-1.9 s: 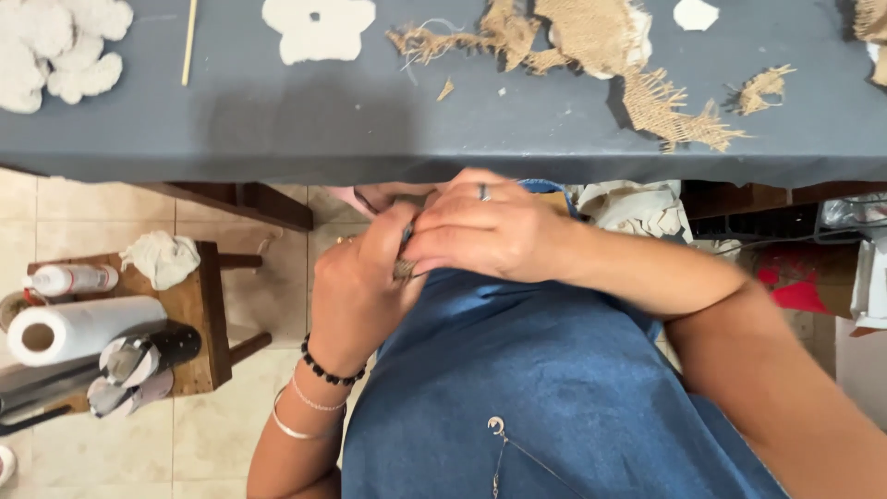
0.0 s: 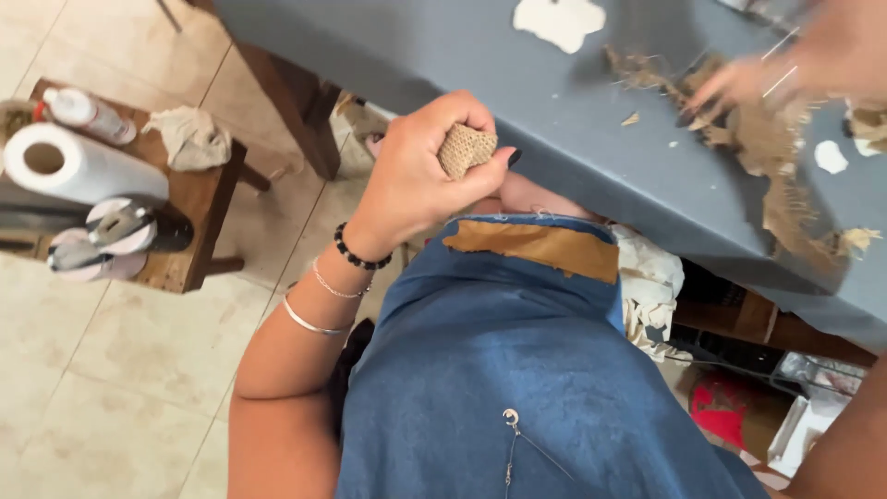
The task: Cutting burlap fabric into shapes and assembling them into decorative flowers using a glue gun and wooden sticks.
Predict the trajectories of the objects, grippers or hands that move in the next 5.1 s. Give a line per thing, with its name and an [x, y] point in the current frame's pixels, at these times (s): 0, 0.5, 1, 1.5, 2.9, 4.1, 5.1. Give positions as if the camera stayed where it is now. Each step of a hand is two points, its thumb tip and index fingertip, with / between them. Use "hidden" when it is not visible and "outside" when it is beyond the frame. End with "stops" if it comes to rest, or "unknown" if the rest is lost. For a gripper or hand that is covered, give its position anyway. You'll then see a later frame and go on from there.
burlap petal cutout: [466, 148] [513, 133] [538, 127] [552, 116] [580, 198] [567, 246] [561, 241]
silver metal scissors: hidden [560, 137] [577, 142] [579, 128] hidden hidden hidden
left hand: [510, 154]/[479, 150] [545, 161]/[544, 146] [561, 154]/[545, 157] [582, 141]/[571, 143] [591, 234]/[598, 202] [565, 244]/[562, 236] [558, 240]/[553, 239]

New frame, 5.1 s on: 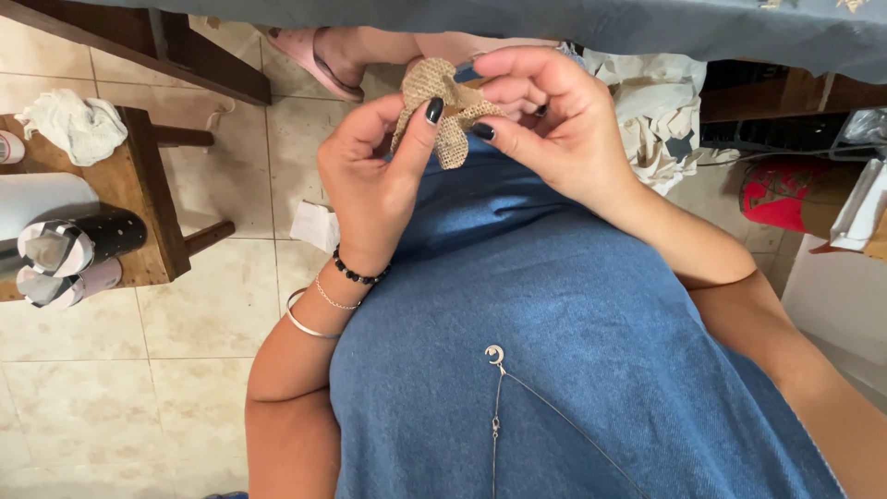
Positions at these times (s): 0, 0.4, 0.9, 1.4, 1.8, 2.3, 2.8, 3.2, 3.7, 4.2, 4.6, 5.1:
burlap petal cutout: [443, 108] [454, 116] [465, 111] [457, 135] [444, 118] [454, 129] [455, 148] [452, 146] [462, 112] [588, 29] outside outside
left hand: [432, 111]/[434, 109] [437, 123]/[436, 116] [438, 131]/[435, 87] [451, 122]/[457, 99] [434, 107]/[441, 122] [451, 119]/[448, 136] [461, 137]/[458, 110] [446, 130]/[450, 108] [452, 100]/[458, 85] [491, 46]/outside unknown
right hand: [482, 126]/[481, 64] [479, 125]/[508, 66] [495, 106]/[497, 82] [481, 124]/[470, 91] [479, 128]/[484, 119] [475, 127]/[479, 95] [474, 132]/[477, 115] [463, 125]/[466, 114] [492, 84]/[483, 84] [681, 5]/outside outside outside

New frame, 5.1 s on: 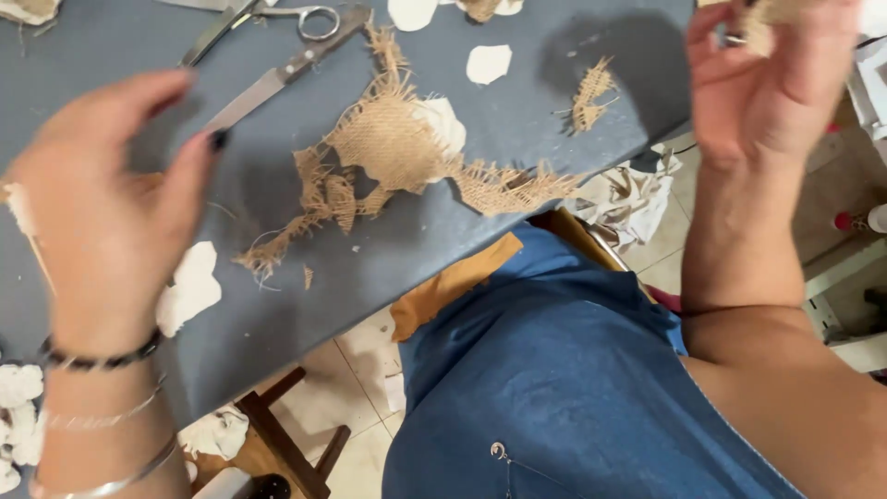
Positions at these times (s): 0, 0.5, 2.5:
burlap petal cutout: [769, 19] outside hidden
burlap and white flower on a stick: [482, 8] outside [255, 347]
left hand: [212, 132]/[188, 83] outside [379, 295]/[367, 257]

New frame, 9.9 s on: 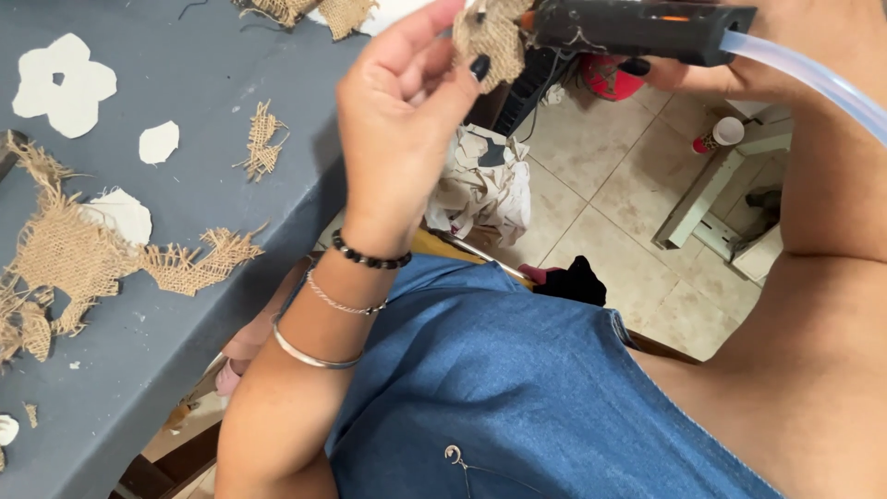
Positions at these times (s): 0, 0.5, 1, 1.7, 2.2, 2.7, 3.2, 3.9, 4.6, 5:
burlap petal cutout: [491, 39] [124, 340] [179, 450] [184, 473] [226, 327] [208, 259] [69, 338] [86, 396] [105, 443] [134, 495]
burlap and white flower on a stick: hidden outside outside outside outside outside outside [147, 479] [157, 479] outside
left hand: [478, 69]/[451, 7] [189, 346]/[151, 301] [195, 472]/[152, 439] [186, 491]/[144, 488] outside outside outside outside/[74, 492] outside outside

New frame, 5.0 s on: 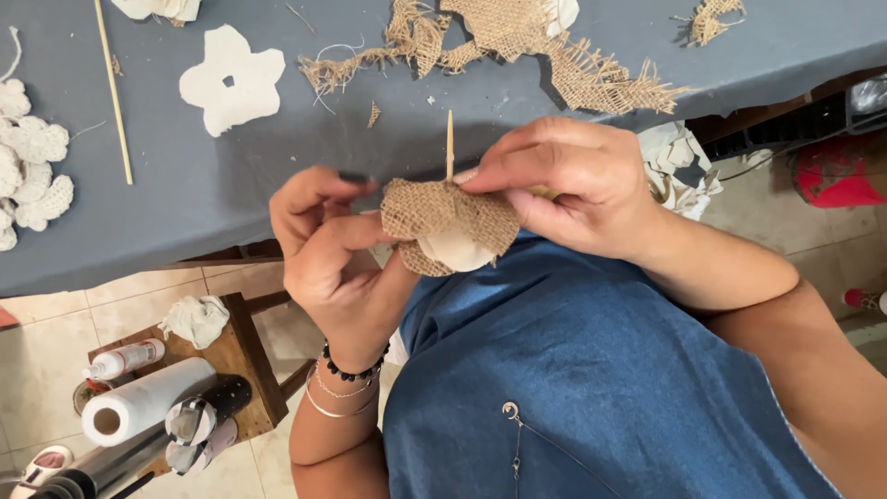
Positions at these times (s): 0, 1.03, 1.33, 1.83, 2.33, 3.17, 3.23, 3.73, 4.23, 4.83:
burlap petal cutout: [449, 215] [466, 250] [470, 262] [472, 268] [471, 266] [451, 237] [456, 242] [485, 259] [477, 255] [466, 263]
burlap and white flower on a stick: [453, 244] [466, 267] [471, 279] [476, 288] [472, 283] [463, 277] [467, 281] [459, 281] [457, 280] [447, 272]
left hand: [427, 225]/[401, 236] [433, 242]/[440, 238] [423, 243]/[449, 246] [433, 262]/[446, 261] [442, 257]/[445, 251] [452, 283]/[422, 237] [458, 283]/[435, 246] [444, 282]/[444, 254] [448, 282]/[453, 260] [446, 272]/[444, 247]
right hand: [496, 180]/[474, 180] [484, 247]/[472, 219] [492, 230]/[477, 231] [496, 248]/[487, 243] [491, 251]/[476, 245] [488, 296]/[472, 230] [490, 308]/[471, 242] [501, 303]/[482, 245] [493, 294]/[482, 256] [492, 274]/[484, 253]

